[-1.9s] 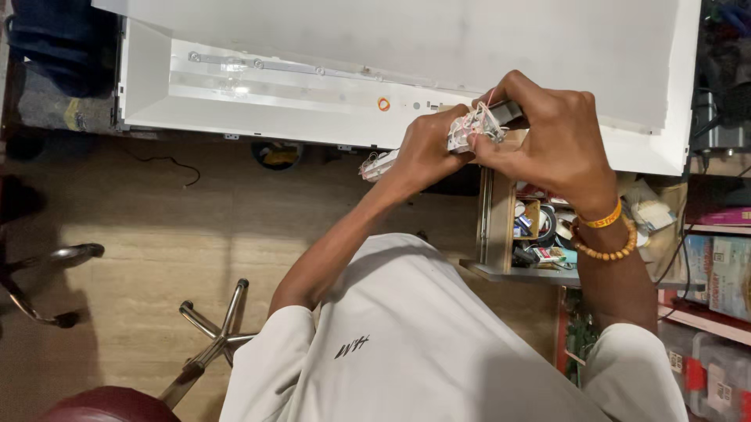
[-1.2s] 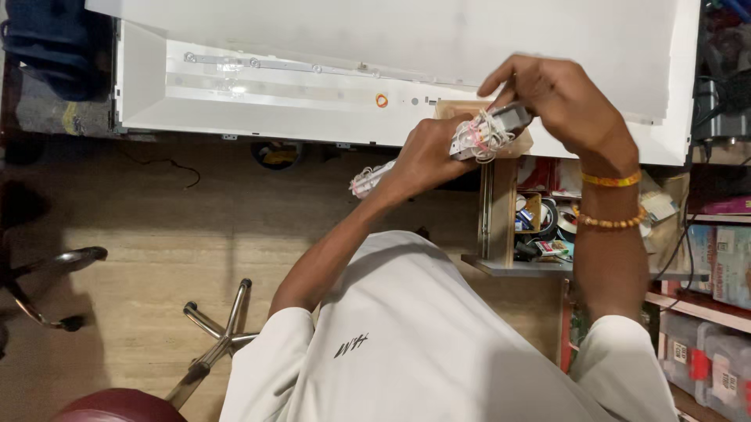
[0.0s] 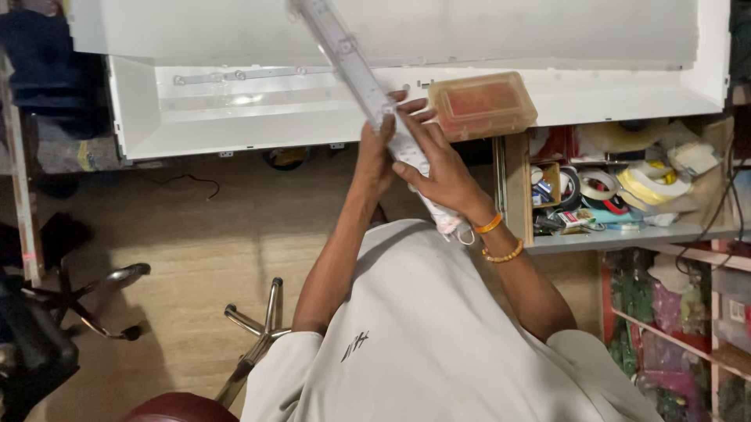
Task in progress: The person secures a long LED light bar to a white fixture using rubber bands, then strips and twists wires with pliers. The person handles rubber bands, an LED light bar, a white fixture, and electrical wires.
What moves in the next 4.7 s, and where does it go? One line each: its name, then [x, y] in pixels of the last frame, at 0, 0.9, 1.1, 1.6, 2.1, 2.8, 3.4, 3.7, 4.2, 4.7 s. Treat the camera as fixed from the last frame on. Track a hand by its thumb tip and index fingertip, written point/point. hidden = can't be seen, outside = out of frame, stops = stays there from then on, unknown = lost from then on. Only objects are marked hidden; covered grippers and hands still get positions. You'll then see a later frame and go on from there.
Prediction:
bundle of LED light bars: [373, 100] [327, 106] [332, 110] [346, 105] [344, 106] [328, 131] [351, 144] [341, 138] [318, 89] [287, 54]
translucent plastic box of rubber bands: [482, 105] [505, 116] [580, 158] [591, 180] [514, 106] [331, 109] [335, 100] [332, 97] [338, 99] [325, 90]
left hand: [386, 114]/[400, 99] [385, 138]/[373, 132] [384, 139]/[372, 132] [401, 139]/[384, 134] [387, 122]/[374, 118] [322, 166]/[310, 137] [325, 151]/[327, 131] [318, 150]/[320, 125] [306, 106]/[299, 88] [292, 74]/[274, 46]
right hand: [396, 169]/[404, 121] [524, 139]/[552, 133] [602, 186]/[618, 172] [594, 207]/[585, 198] [525, 139]/[561, 120] [378, 117]/[386, 109] [393, 82]/[386, 94] [403, 87]/[395, 93] [393, 86]/[394, 79] [372, 86]/[374, 81]

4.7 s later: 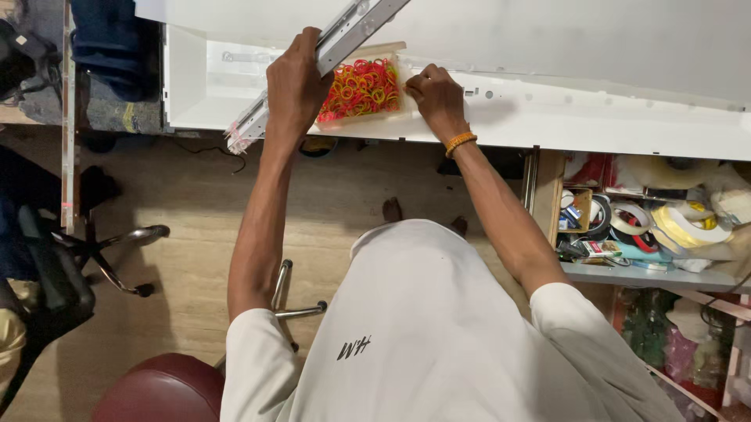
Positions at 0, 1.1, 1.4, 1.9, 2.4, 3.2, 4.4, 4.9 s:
bundle of LED light bars: [329, 49] [288, 73] [288, 82] [420, 95] [560, 143] [665, 180] outside outside
translucent plastic box of rubber bands: [360, 89] [343, 84] [365, 83] [506, 107] [632, 180] [750, 219] hidden hidden
left hand: [331, 69]/[317, 40] [303, 106]/[289, 94] [320, 117]/[305, 108] [458, 141]/[431, 102] [569, 191]/[555, 159] [681, 231]/[654, 206] outside outside
right hand: [407, 90]/[411, 86] [374, 88]/[388, 56] [408, 93]/[419, 58] [560, 140]/[577, 106] [667, 241]/[693, 215] [628, 224]/[619, 220] [719, 306]/outside outside

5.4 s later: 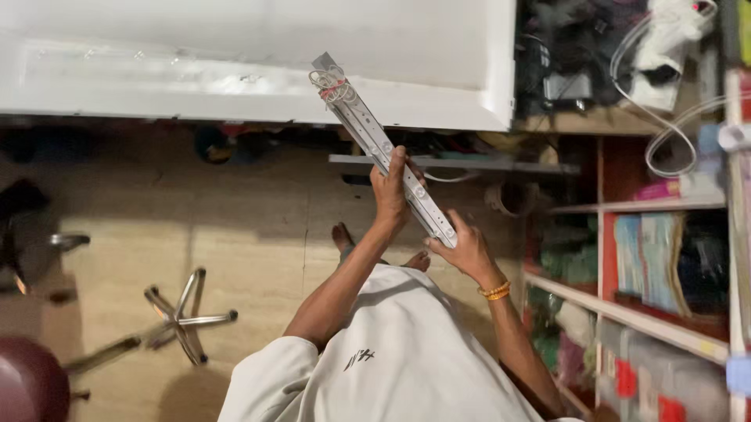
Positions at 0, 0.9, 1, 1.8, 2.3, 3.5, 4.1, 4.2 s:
bundle of LED light bars: [385, 152] [422, 82] [532, 107] outside hidden hidden hidden hidden
left hand: [401, 150]/[407, 162] [312, 195]/[317, 201] [328, 217]/[326, 229] [422, 207]/[414, 211] [420, 219]/[413, 229] [216, 211]/[240, 209] outside/[23, 78] outside
right hand: [427, 243]/[445, 211] [378, 185]/[384, 186] [455, 193]/[464, 194] outside outside [293, 116]/[288, 111] [71, 183]/[58, 138] [29, 156]/[10, 107]

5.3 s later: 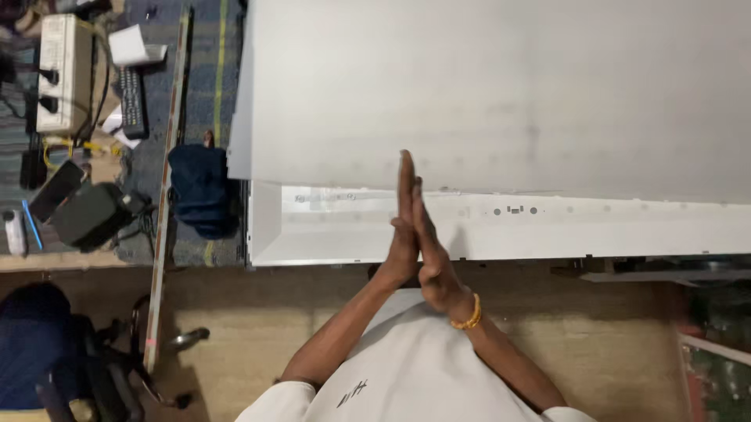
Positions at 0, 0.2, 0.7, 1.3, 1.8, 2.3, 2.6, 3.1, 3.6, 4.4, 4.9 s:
left hand: [395, 227]/[402, 161] [370, 211]/[372, 131] [469, 269]/[459, 186] [485, 268]/[495, 197] [456, 263]/[453, 193] [438, 258]/[435, 180] [478, 283]/[477, 198] [462, 274]/[465, 195] [452, 271]/[448, 186] [478, 282]/[475, 200] [460, 245]/[467, 180]
right hand: [437, 277]/[421, 202] [440, 294]/[420, 222] [506, 274]/[485, 194] [532, 295]/[519, 212] [512, 323]/[496, 243] [502, 334]/[482, 253] [520, 315]/[506, 236] [520, 314]/[496, 232] [512, 328]/[490, 243] [520, 315]/[503, 234] [506, 265]/[507, 256]

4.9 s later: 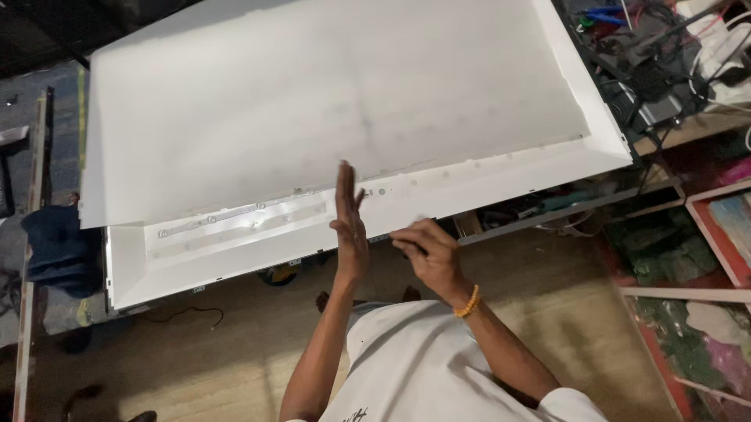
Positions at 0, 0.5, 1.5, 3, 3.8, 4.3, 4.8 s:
left hand: [332, 227]/[341, 169] [370, 250]/[384, 248] [299, 251]/[321, 201] [365, 279]/[415, 289] [386, 256]/[409, 249] [420, 174]/[435, 188] [479, 103]/[476, 111]
right hand: [400, 241]/[394, 232] [426, 241]/[421, 246] [391, 329]/[366, 299] [390, 296]/[395, 286] [409, 208]/[403, 200] [451, 160]/[445, 156] [550, 35]/[548, 37]

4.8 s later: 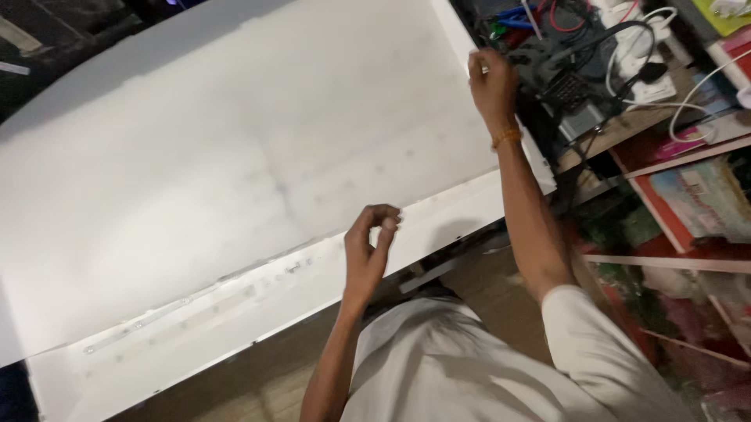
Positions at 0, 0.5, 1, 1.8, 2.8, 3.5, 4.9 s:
green spool of solder wire: [496, 27] [484, 28] [475, 30] [419, 153] [319, 237] [358, 244] [353, 241]
left hand: [391, 221]/[394, 217] [356, 237]/[368, 240] [380, 224]/[390, 229] [378, 225]/[380, 220] [330, 242]/[309, 230] [361, 253]/[343, 229] [341, 246]/[361, 226]
right hand: [470, 59]/[470, 60] [472, 32]/[477, 21] [468, 45]/[466, 43] [423, 146]/[414, 134] [343, 246]/[345, 250] [351, 230]/[350, 227] [356, 251]/[345, 228]

